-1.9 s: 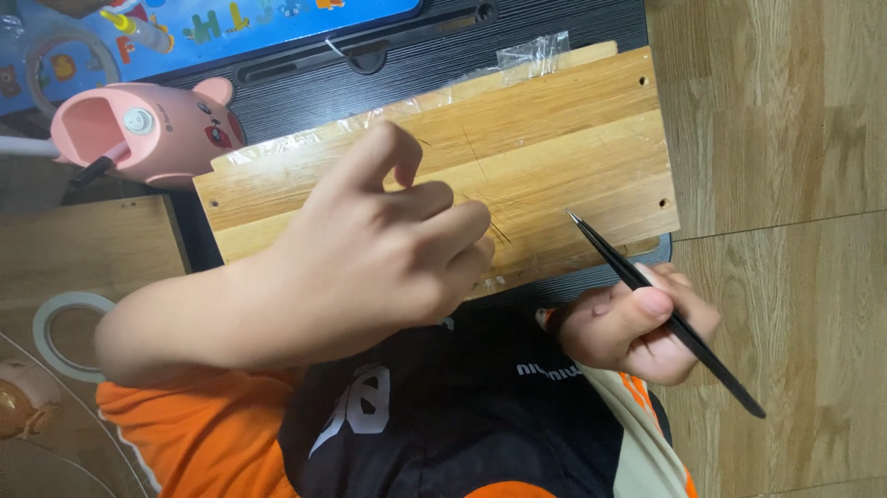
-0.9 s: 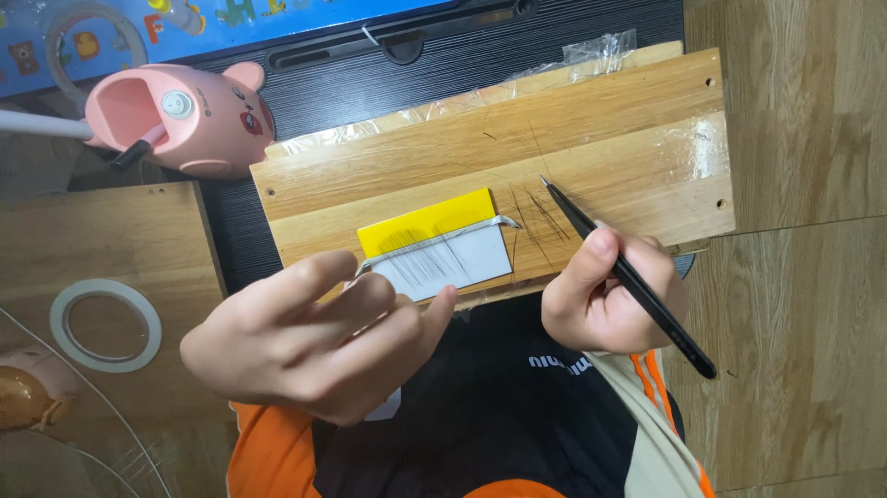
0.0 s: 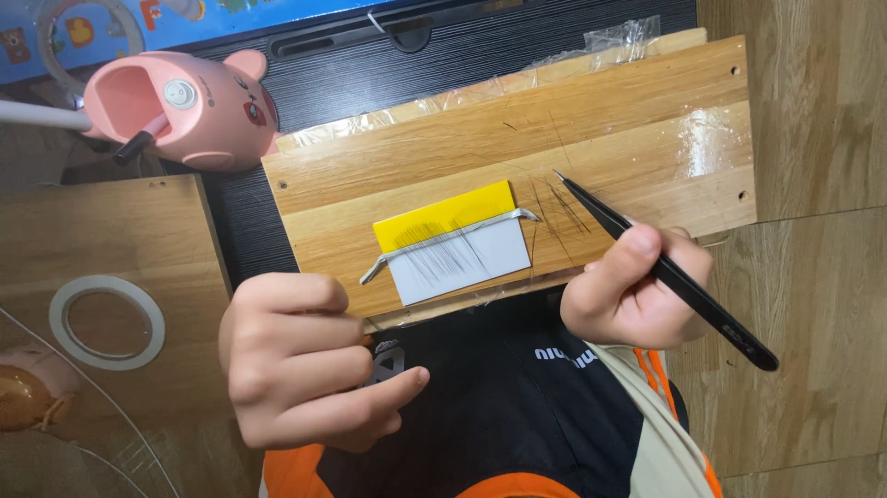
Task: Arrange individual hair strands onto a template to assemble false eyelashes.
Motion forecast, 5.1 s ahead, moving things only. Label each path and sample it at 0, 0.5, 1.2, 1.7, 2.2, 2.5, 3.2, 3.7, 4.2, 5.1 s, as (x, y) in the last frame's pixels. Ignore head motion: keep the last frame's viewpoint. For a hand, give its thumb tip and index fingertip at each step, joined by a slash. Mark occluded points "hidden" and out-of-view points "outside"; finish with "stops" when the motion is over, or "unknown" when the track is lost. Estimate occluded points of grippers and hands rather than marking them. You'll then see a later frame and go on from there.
black tweezers: (665, 270) (581, 362) (544, 388) (535, 381) (542, 371) (542, 369) (539, 367) (540, 377) (543, 378) (557, 378)
left hand: (397, 419)/(418, 367) (420, 354)/(429, 307) (459, 335)/(463, 281) (454, 372)/(468, 317) (457, 365)/(474, 308) (456, 378)/(474, 319) (461, 336)/(459, 275) (466, 343)/(457, 286) (466, 346)/(449, 295) (474, 352)/(449, 306)
right hand: (657, 236)/(638, 245) (582, 344)/(566, 336) (539, 397)/(546, 357) (516, 391)/(535, 354) (526, 380)/(543, 349) (528, 374)/(544, 345) (529, 377)/(543, 347) (528, 381)/(539, 352) (539, 389)/(545, 357) (554, 391)/(557, 355)

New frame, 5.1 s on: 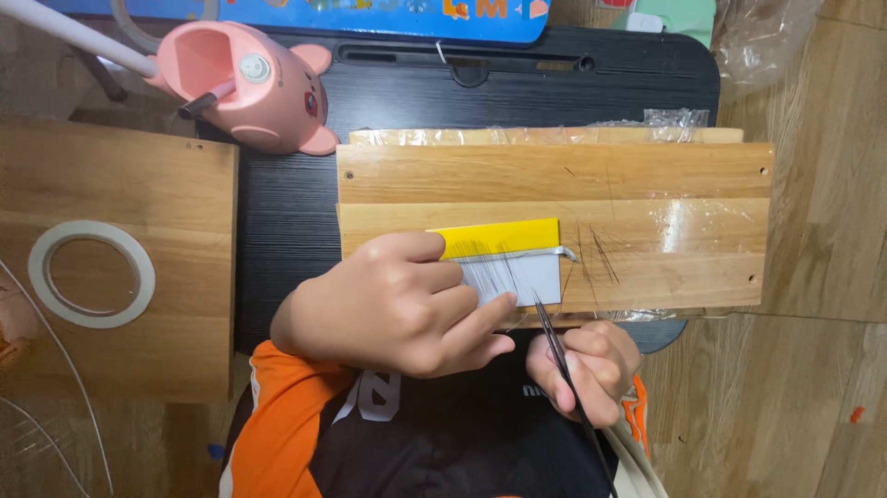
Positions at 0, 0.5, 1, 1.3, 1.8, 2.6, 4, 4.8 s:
black tweezers: (572, 391) (571, 392) (569, 392) (564, 389) (562, 390) (573, 394) (634, 420) (688, 405)
left hand: (513, 345)/(496, 297) (513, 342)/(500, 284) (514, 333)/(502, 275) (515, 321)/(497, 266) (513, 308)/(511, 252) (508, 296)/(514, 259) (487, 309)/(492, 309) (470, 379)/(395, 376)
right hand: (570, 403)/(574, 371) (573, 410)/(575, 374) (570, 408)/(572, 375) (566, 408)/(567, 374) (565, 409)/(567, 373) (576, 417)/(574, 378) (627, 440)/(628, 391) (687, 415)/(671, 372)

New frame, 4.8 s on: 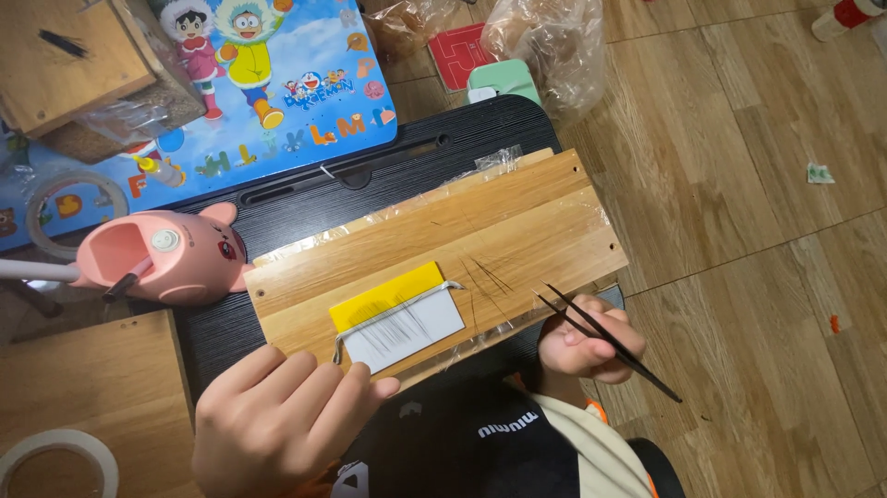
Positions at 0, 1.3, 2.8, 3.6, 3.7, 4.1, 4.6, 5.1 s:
black tweezers: (611, 343) (603, 325) (606, 297) (607, 295) (607, 294) (607, 295) (604, 266) (606, 285)
left hand: (396, 378)/(338, 405) (403, 389)/(376, 356) (410, 424)/(399, 376) (406, 414)/(401, 365) (409, 415)/(401, 367) (403, 413)/(391, 377) (395, 465)/(387, 418) (407, 436)/(397, 392)
right hand: (610, 349)/(591, 324) (590, 325)/(585, 303) (592, 289)/(584, 288) (597, 288)/(585, 286) (594, 286)/(584, 284) (589, 288)/(583, 280) (592, 265)/(585, 260) (598, 285)/(583, 273)

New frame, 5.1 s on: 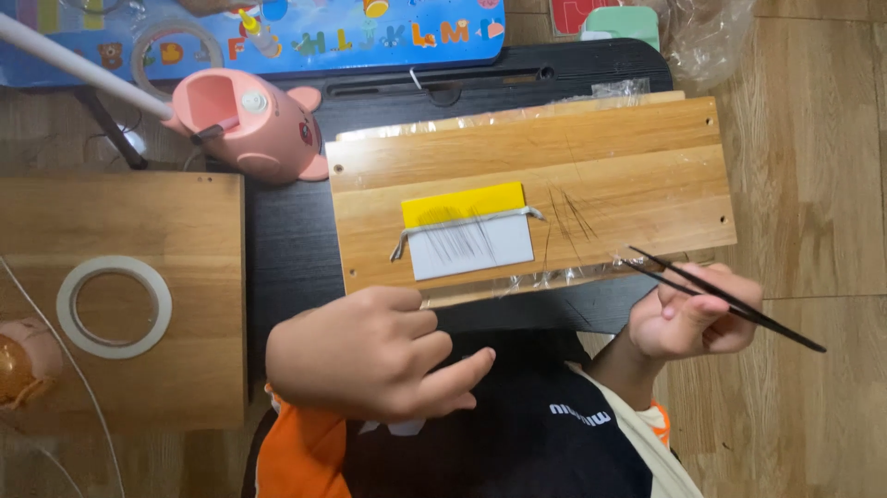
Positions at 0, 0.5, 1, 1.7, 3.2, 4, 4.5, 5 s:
black tweezers: (725, 302) (755, 335) (692, 344) (703, 310) (713, 279) (712, 282) (710, 285) (708, 301)
left hand: (478, 394)/(478, 349) (451, 392)/(459, 349) (456, 393)/(462, 348) (451, 408)/(458, 343) (447, 382)/(459, 328) (448, 376)/(462, 323) (447, 369)/(464, 322) (451, 363)/(467, 319)
right hand: (720, 300)/(695, 281) (767, 342)/(728, 322) (691, 357)/(675, 337) (687, 309)/(689, 286) (702, 273)/(694, 261) (702, 275)/(691, 265) (699, 277)/(687, 267) (692, 296)/(686, 280)

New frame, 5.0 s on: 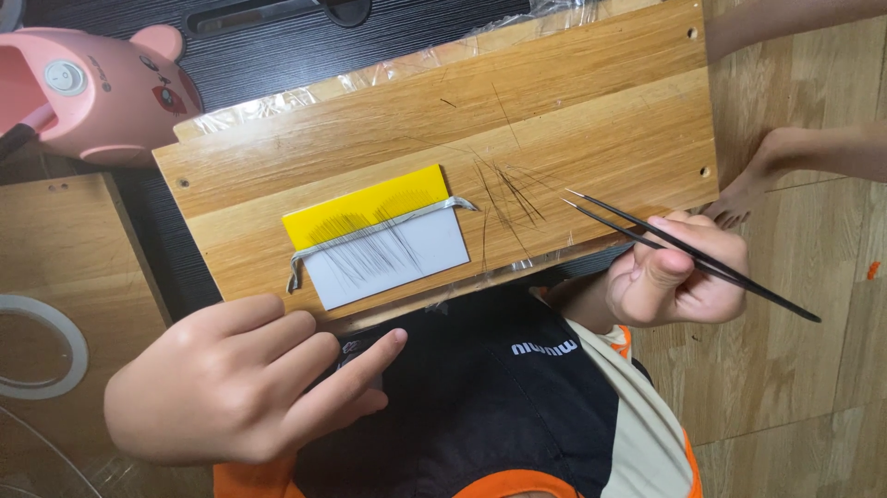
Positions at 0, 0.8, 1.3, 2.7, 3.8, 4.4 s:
black tweezers: (693, 257) (701, 254) (702, 250) (689, 269) (708, 253) (759, 250)
left hand: (384, 386)/(395, 332) (389, 381)/(398, 325) (387, 378)/(398, 319) (389, 362)/(397, 302) (392, 363)/(401, 301) (389, 373)/(397, 319)
right hand: (674, 258)/(667, 226) (689, 251)/(674, 236) (691, 244)/(673, 230) (674, 279)/(667, 243) (701, 251)/(680, 242) (779, 253)/(730, 247)

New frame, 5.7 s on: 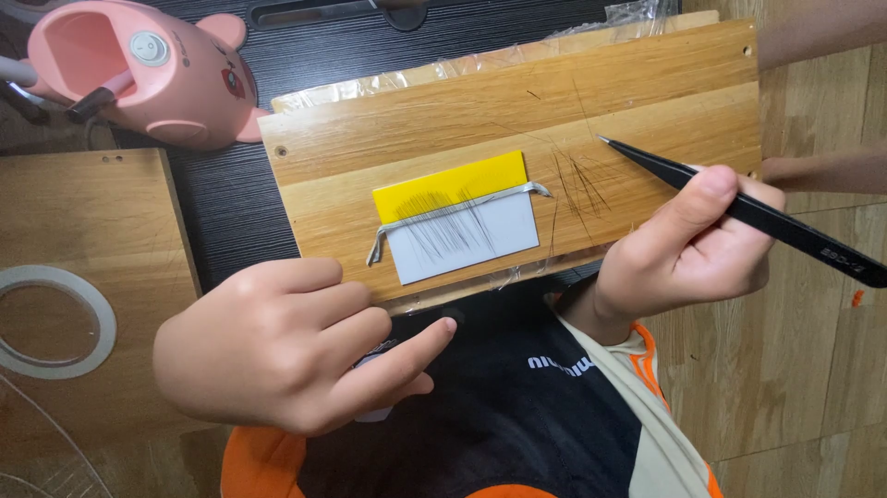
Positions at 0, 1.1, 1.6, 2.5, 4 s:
black tweezers: (748, 212) (605, 321) (599, 325) (598, 315) (600, 351)
left hand: (435, 377)/(437, 323) (452, 295)/(456, 240) (454, 285)/(452, 228) (454, 276)/(454, 219) (481, 273)/(452, 196)
right hand: (738, 176)/(697, 194) (608, 301)/(582, 296) (615, 289)/(586, 281) (611, 294)/(584, 281) (614, 369)/(592, 323)

